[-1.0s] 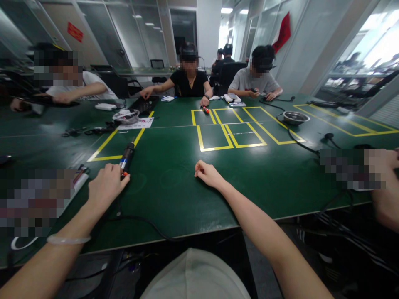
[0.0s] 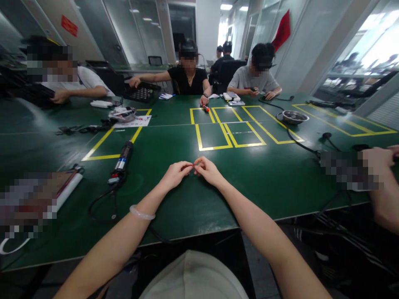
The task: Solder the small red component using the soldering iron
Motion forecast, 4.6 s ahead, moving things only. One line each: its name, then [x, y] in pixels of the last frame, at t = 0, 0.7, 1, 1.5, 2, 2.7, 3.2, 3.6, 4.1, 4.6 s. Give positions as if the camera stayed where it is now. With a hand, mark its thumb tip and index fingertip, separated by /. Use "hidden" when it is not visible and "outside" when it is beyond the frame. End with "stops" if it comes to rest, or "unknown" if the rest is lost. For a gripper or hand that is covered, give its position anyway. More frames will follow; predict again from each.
left hand: [193, 168]/[195, 168] [192, 169]/[195, 166] [193, 170]/[193, 163] [193, 171]/[191, 167] [192, 170]/[193, 166] [191, 168]/[193, 163] [193, 168]/[193, 165] [193, 168]/[193, 165] [187, 163]/[189, 161] [126, 161]/[117, 161]

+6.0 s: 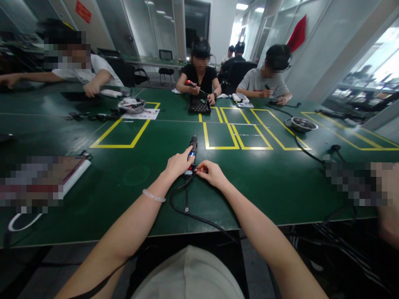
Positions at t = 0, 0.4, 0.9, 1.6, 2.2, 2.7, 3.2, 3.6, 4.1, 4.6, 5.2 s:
black corded soldering iron tool with blue label: [192, 154] [191, 155] [192, 155] [154, 151] [121, 148] [126, 141] [124, 149] stops
small red component: [196, 169] [195, 169] hidden hidden hidden hidden [201, 162] stops
left hand: [194, 157]/[190, 147] [196, 158]/[195, 151] [201, 170]/[197, 154] [157, 168]/[154, 153] [128, 162]/[117, 156] [140, 153]/[133, 154] [202, 164]/[202, 162] [200, 167]/[201, 165] [200, 167]/[202, 165] [200, 165]/[201, 161] [201, 166]/[199, 162]
right hand: [198, 173]/[198, 171] [201, 172]/[196, 170] [205, 170]/[196, 168] [204, 168]/[199, 168] [203, 168]/[199, 168] [203, 168]/[199, 168] [203, 165]/[202, 166] [202, 165]/[203, 166] [201, 164]/[202, 167] [201, 166]/[203, 163] [201, 168]/[202, 162]

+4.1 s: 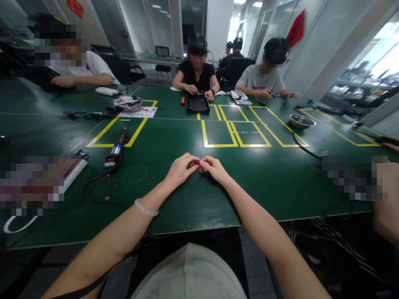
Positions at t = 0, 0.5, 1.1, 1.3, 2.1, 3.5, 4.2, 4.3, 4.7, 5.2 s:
black corded soldering iron tool with blue label: [117, 149] [117, 149] [117, 149] [117, 149] [117, 149] [117, 149] [141, 151] [155, 154] [192, 155] [187, 155]
left hand: [198, 165]/[201, 163] [199, 163]/[199, 159] [199, 164]/[197, 160] [199, 165]/[198, 162] [198, 166]/[198, 160] [141, 151]/[139, 148] [147, 158]/[142, 149] [159, 158]/[155, 151] [193, 163]/[193, 155] [193, 164]/[193, 155]
right hand: [199, 162]/[200, 165] [200, 164]/[201, 161] [199, 166]/[201, 160] [199, 165]/[201, 160] [199, 166]/[201, 161] stops

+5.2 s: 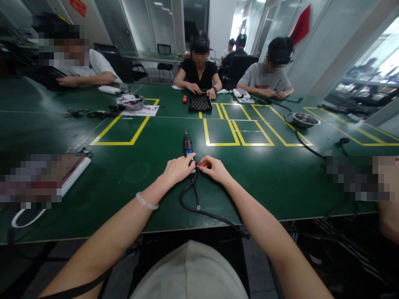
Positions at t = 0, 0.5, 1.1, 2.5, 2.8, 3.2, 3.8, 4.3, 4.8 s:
black corded soldering iron tool with blue label: [190, 153] [188, 153] [190, 153] [181, 153] [173, 153] [164, 153] [142, 150] [142, 149] [134, 146]
left hand: [195, 162]/[195, 154] [195, 162]/[195, 154] [202, 165]/[194, 153] [190, 168]/[184, 155] [182, 168]/[177, 156] [171, 167]/[166, 155] [151, 161]/[144, 152] [150, 164]/[148, 158] unknown
right hand: [200, 168]/[200, 165] [200, 167]/[199, 167] [206, 167]/[199, 167] [206, 163]/[202, 164] [206, 164]/[202, 164] [206, 164]/[201, 165] [205, 159]/[203, 161] [207, 156]/[205, 159] [207, 156]/[205, 159]

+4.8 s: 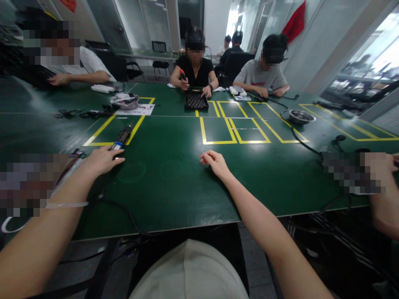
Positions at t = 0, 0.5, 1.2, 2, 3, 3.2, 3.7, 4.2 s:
black corded soldering iron tool with blue label: [128, 146] [117, 142] [114, 145] [114, 145] [114, 145] [114, 145] [116, 141] [123, 147]
right hand: [203, 154]/[201, 158] [202, 156]/[200, 160] [194, 166]/[195, 163] [197, 159]/[198, 166] [196, 166]/[197, 161] stops

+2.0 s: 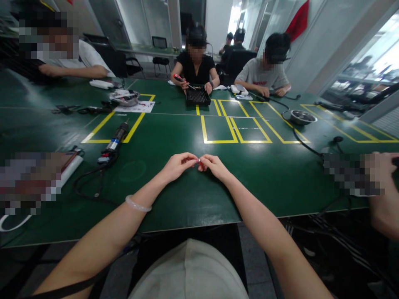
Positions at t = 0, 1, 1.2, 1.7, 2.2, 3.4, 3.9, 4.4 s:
black corded soldering iron tool with blue label: [115, 143] [115, 143] [115, 143] [116, 138] [123, 144] [185, 156] stops
small red component: [198, 160] [196, 161] [197, 161] [194, 163] [194, 164] [192, 170] stops
left hand: [197, 162]/[199, 161] [196, 165]/[196, 159] [195, 161]/[195, 156] [119, 139]/[108, 134] [129, 146]/[120, 147] [189, 157]/[188, 146] stops
right hand: [199, 158]/[199, 166] [197, 165]/[198, 161] [197, 165]/[198, 161] [196, 166]/[197, 162] [195, 167]/[196, 163] [193, 174]/[193, 171] stops

